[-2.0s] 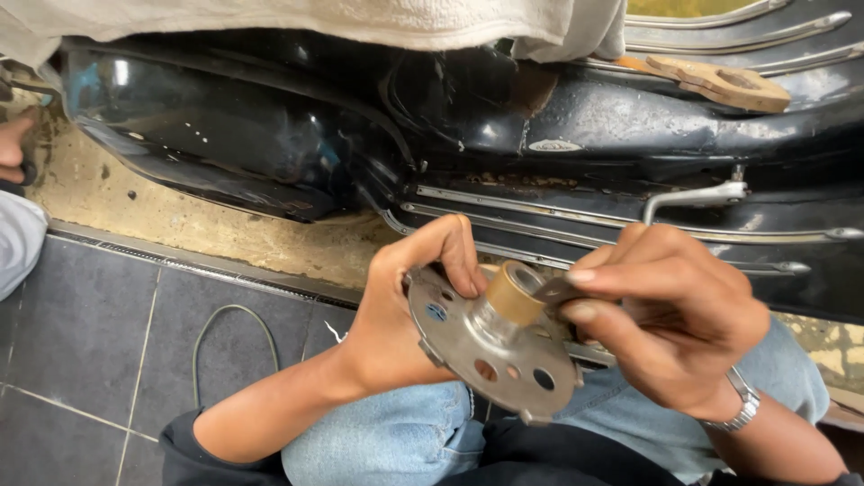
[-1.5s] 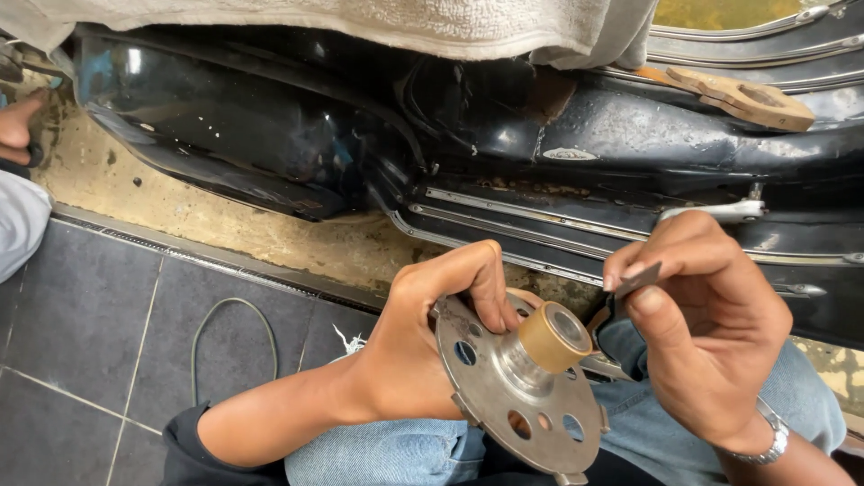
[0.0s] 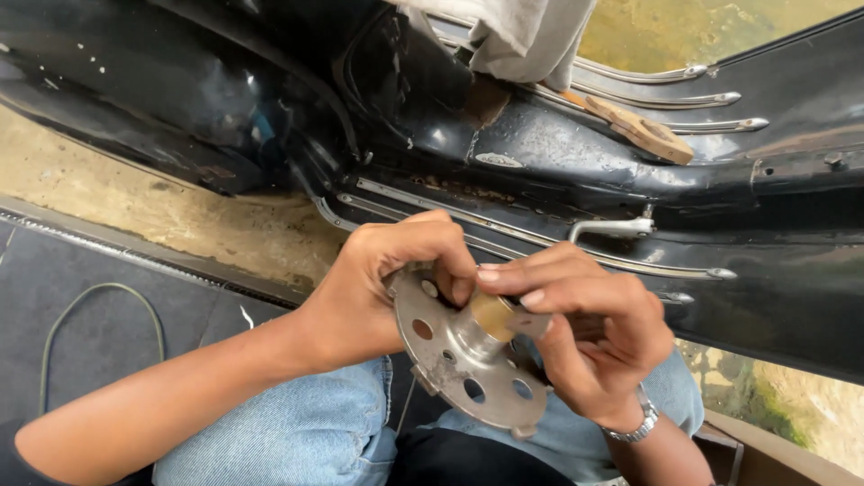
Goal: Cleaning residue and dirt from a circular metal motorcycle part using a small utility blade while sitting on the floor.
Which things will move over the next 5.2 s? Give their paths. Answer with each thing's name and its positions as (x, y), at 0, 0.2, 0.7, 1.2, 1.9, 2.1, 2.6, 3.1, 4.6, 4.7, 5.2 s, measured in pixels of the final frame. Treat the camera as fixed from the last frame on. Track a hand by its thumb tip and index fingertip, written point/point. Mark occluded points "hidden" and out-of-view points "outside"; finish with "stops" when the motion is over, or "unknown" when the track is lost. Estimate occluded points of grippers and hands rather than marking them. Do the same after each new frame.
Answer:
perforated metal clutch plate with brass hub: (470, 348) (475, 346) (470, 358) (454, 343) (451, 341) (453, 344) (457, 337) (450, 344) (451, 339) (451, 341) (454, 322)
small utility blade: (529, 324) (531, 318) (542, 319) (522, 335) (518, 324) (504, 345) (517, 327) (489, 350) (496, 337) (486, 348) (501, 320)
left hand: (466, 325)/(460, 302) (474, 330)/(462, 293) (470, 332)/(520, 302) (461, 344)/(490, 288) (467, 323)/(484, 283) (462, 332)/(484, 285) (473, 324)/(487, 281) (461, 332)/(486, 291) (468, 323)/(474, 290) (472, 327)/(475, 294) (470, 318)/(475, 277)
right hand: (535, 314)/(542, 298) (538, 309)/(543, 292) (547, 298)/(558, 294) (522, 335)/(540, 322) (525, 321)/(534, 326) (522, 335)/(529, 343) (532, 311)/(538, 328) (502, 342)/(514, 347) (514, 332)/(523, 336) (504, 337)/(512, 339) (511, 311)/(525, 324)

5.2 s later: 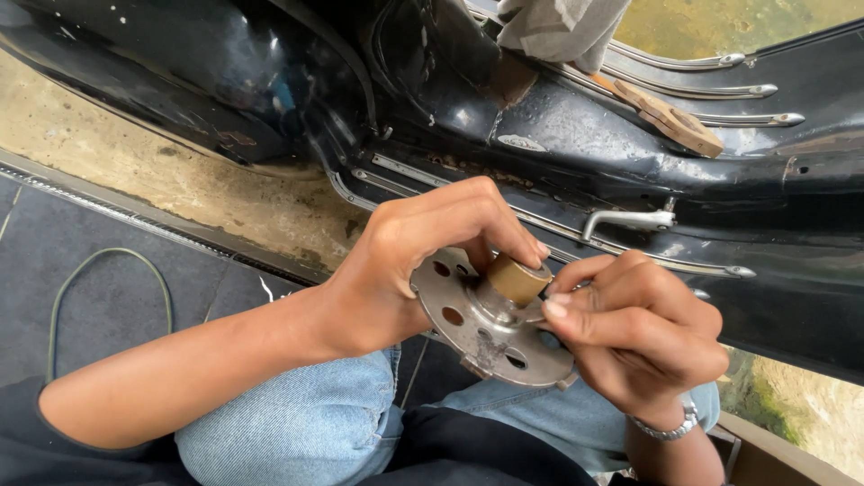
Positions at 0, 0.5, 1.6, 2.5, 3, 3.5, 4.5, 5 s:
perforated metal clutch plate with brass hub: (494, 313) (501, 319) (505, 332) (492, 325) stops
small utility blade: (535, 315) (547, 311) (549, 331) (525, 329) (534, 317) (528, 308) (510, 327) (515, 317)
left hand: (508, 310)/(525, 268) (521, 317)/(529, 271) (527, 328)/(541, 287) (518, 322)/(527, 279) (518, 317)/(527, 273) (517, 330)/(527, 280) (513, 321)/(524, 282) (503, 324)/(523, 280)
right hand: (545, 306)/(559, 320) (553, 305)/(571, 305) (556, 323)/(575, 323) (536, 323)/(551, 330) (544, 315)/(560, 321) (539, 316)/(552, 309) (532, 333)/(536, 333) (530, 320)/(544, 326)

